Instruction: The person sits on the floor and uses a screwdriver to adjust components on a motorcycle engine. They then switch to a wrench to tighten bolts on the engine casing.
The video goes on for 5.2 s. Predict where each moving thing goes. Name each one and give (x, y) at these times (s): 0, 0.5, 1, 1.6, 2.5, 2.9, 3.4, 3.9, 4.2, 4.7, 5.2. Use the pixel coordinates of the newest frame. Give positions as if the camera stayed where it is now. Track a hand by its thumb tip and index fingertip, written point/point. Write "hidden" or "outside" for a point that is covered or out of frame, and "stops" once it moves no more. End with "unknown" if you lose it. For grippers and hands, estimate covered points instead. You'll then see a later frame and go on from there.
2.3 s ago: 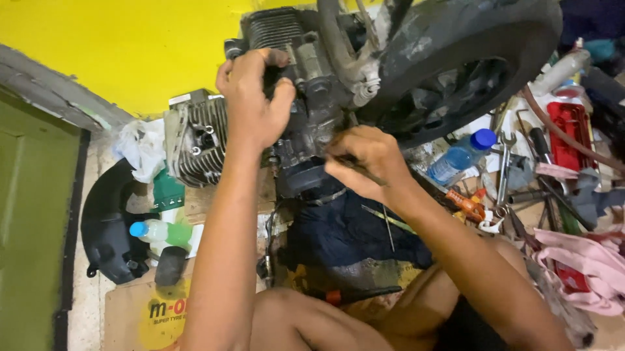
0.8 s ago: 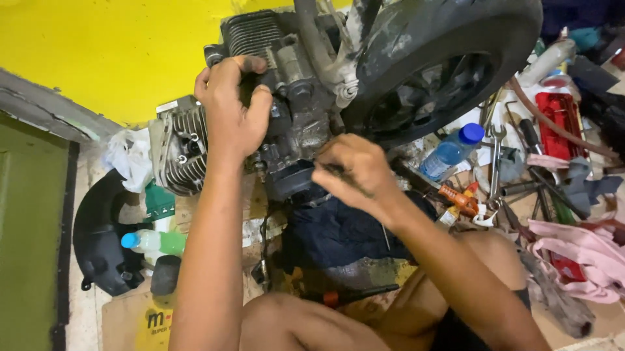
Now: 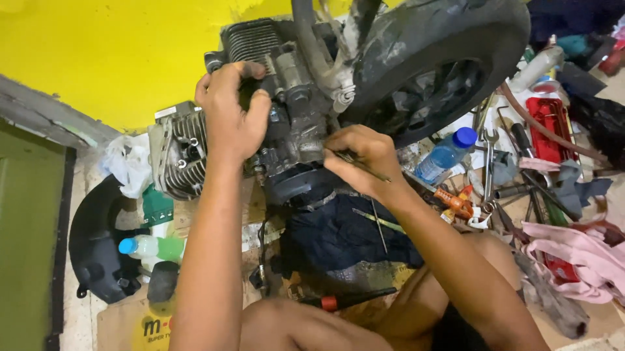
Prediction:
thin metal screwdriver: (357, 164) (373, 162) (347, 175) (341, 169) (352, 152) (369, 146) (380, 155) (373, 134) (373, 144) (381, 143) (357, 156)
right hand: (323, 155)/(327, 151) (350, 155)/(356, 155) (320, 151)/(325, 151) (312, 148)/(329, 151) (343, 140)/(352, 147) (338, 138)/(342, 137) (345, 145)/(348, 144) (340, 123)/(341, 126) (338, 131)/(341, 133) (346, 129)/(346, 124) (334, 126)/(339, 128)

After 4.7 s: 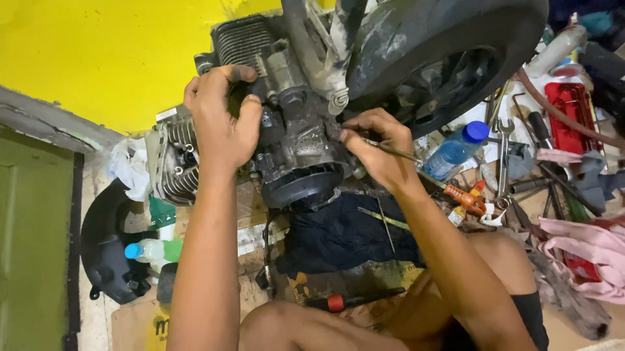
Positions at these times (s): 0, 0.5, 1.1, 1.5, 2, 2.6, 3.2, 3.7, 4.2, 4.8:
motorcycle engine with rear wheel: (300, 113) (299, 110) (300, 112) (299, 114) (300, 113) (305, 114) (294, 114) (266, 115) (308, 117) (308, 111)
thin metal screwdriver: (381, 146) (357, 162) (371, 143) (377, 144) (384, 141) (390, 130) hidden hidden (383, 252) (383, 252)
wire brush with orange handle: (448, 189) (448, 189) (448, 189) (448, 189) (448, 189) (448, 189) (448, 189) (448, 189) (441, 195) (373, 122)
left hand: (255, 98)/(254, 77) (253, 101)/(254, 81) (257, 101)/(255, 80) (260, 102)/(256, 81) (257, 100)/(254, 81) (254, 103)/(256, 82) (234, 105)/(239, 84) (214, 124)/(214, 99) (250, 106)/(251, 81) (261, 99)/(254, 77)
right hand: (345, 131)/(345, 126) (331, 129)/(336, 131) (343, 127)/(343, 133) (345, 126)/(343, 129) (351, 122)/(351, 123) (353, 115)/(350, 121) (376, 211)/(380, 209) (452, 200)/(456, 196) (450, 209)/(456, 197) (385, 143)/(384, 110)

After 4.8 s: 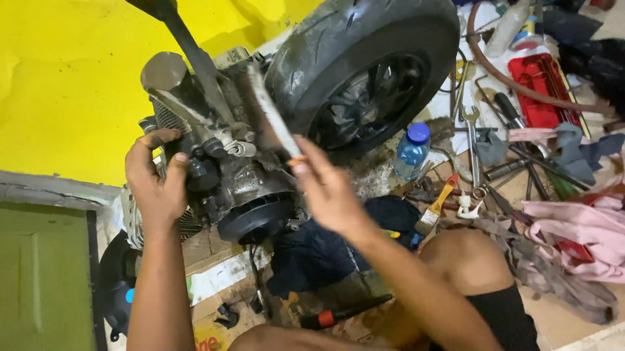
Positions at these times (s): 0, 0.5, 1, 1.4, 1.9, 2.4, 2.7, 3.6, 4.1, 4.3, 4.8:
wire brush with orange handle: (295, 154) (325, 185) (314, 173) (321, 175) (320, 176) (318, 170) (331, 175) (321, 191) (317, 189) (314, 189) (321, 197)
right hand: (303, 173)/(300, 143) (332, 196)/(326, 172) (321, 186)/(316, 163) (331, 193)/(320, 177) (332, 191)/(318, 174) (329, 193)/(318, 176) (349, 192)/(332, 180) (327, 212)/(318, 189) (328, 210)/(316, 187) (324, 209)/(311, 187) (331, 214)/(315, 191)

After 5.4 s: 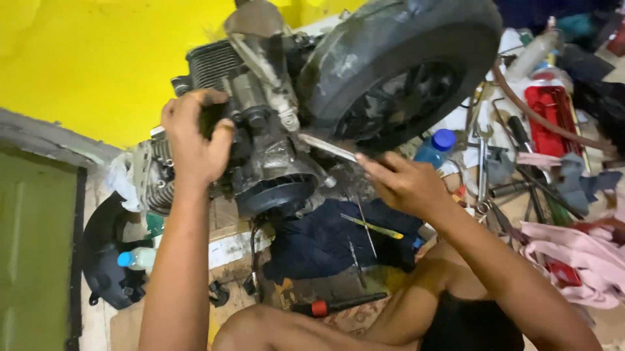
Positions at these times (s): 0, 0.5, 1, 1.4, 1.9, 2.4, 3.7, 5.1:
wire brush with orange handle: (355, 158) (381, 166) (383, 182) (344, 184) (348, 196) (363, 210) (346, 186) (349, 190)
right hand: (372, 173)/(361, 163) (390, 185)/(380, 167) (392, 204)/(384, 179) (349, 207)/(344, 176) (355, 223)/(354, 193) (374, 235)/(371, 206) (359, 215)/(351, 187) (360, 217)/(352, 191)

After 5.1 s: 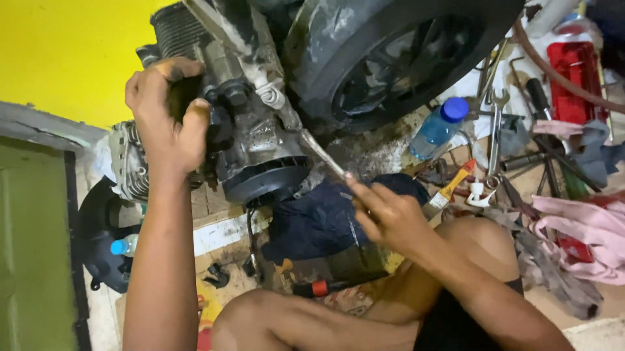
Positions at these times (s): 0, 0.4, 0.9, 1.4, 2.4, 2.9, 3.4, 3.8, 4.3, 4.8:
wire brush with orange handle: (346, 176) (358, 177) (370, 183) (312, 135) (383, 158) (342, 199) (325, 189) (353, 243) (358, 242) (314, 204)
left hand: (202, 97)/(198, 73) (197, 104)/(195, 76) (202, 104)/(194, 74) (191, 105)/(191, 77) (191, 107)/(191, 75) (192, 105)/(192, 75) (193, 102)/(193, 76) (185, 99)/(181, 79) (101, 166)/(86, 160) (191, 228)/(188, 226)
right hand: (357, 205)/(348, 178) (376, 204)/(363, 175) (388, 205)/(372, 182) (347, 152)/(327, 141) (393, 182)/(383, 159) (342, 226)/(344, 200) (332, 210)/(336, 181) (363, 249)/(358, 220) (365, 248)/(367, 230) (400, 202)/(369, 176)

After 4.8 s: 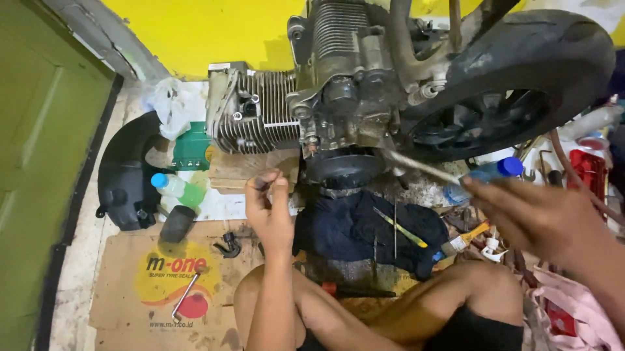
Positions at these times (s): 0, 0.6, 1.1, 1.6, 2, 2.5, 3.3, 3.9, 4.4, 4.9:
thin metal screwdriver: (375, 255) (375, 255) (375, 255) (375, 255) (361, 217) (331, 131) (327, 128) (331, 126) (328, 131) (327, 148)
wire brush with orange handle: (459, 181) (404, 153) (432, 216) (424, 231) (424, 231) (424, 231) (424, 231) (424, 231) (424, 231) hidden
left hand: (277, 181)/(273, 179) (245, 186)/(238, 181) (260, 179)/(255, 175) (275, 178)/(271, 173) (275, 179)/(272, 174) (258, 181)/(258, 176) (262, 181)/(263, 177) (265, 181)/(265, 177) stops
right hand: (480, 216)/(463, 186) (444, 179)/(411, 155) (427, 238)/(432, 214) (386, 252)/(395, 248) (380, 258)/(389, 251) (354, 152)/(358, 137) (350, 134)/(350, 136) (349, 140)/(352, 141) (346, 148)/(349, 152) (340, 170)/(336, 162)

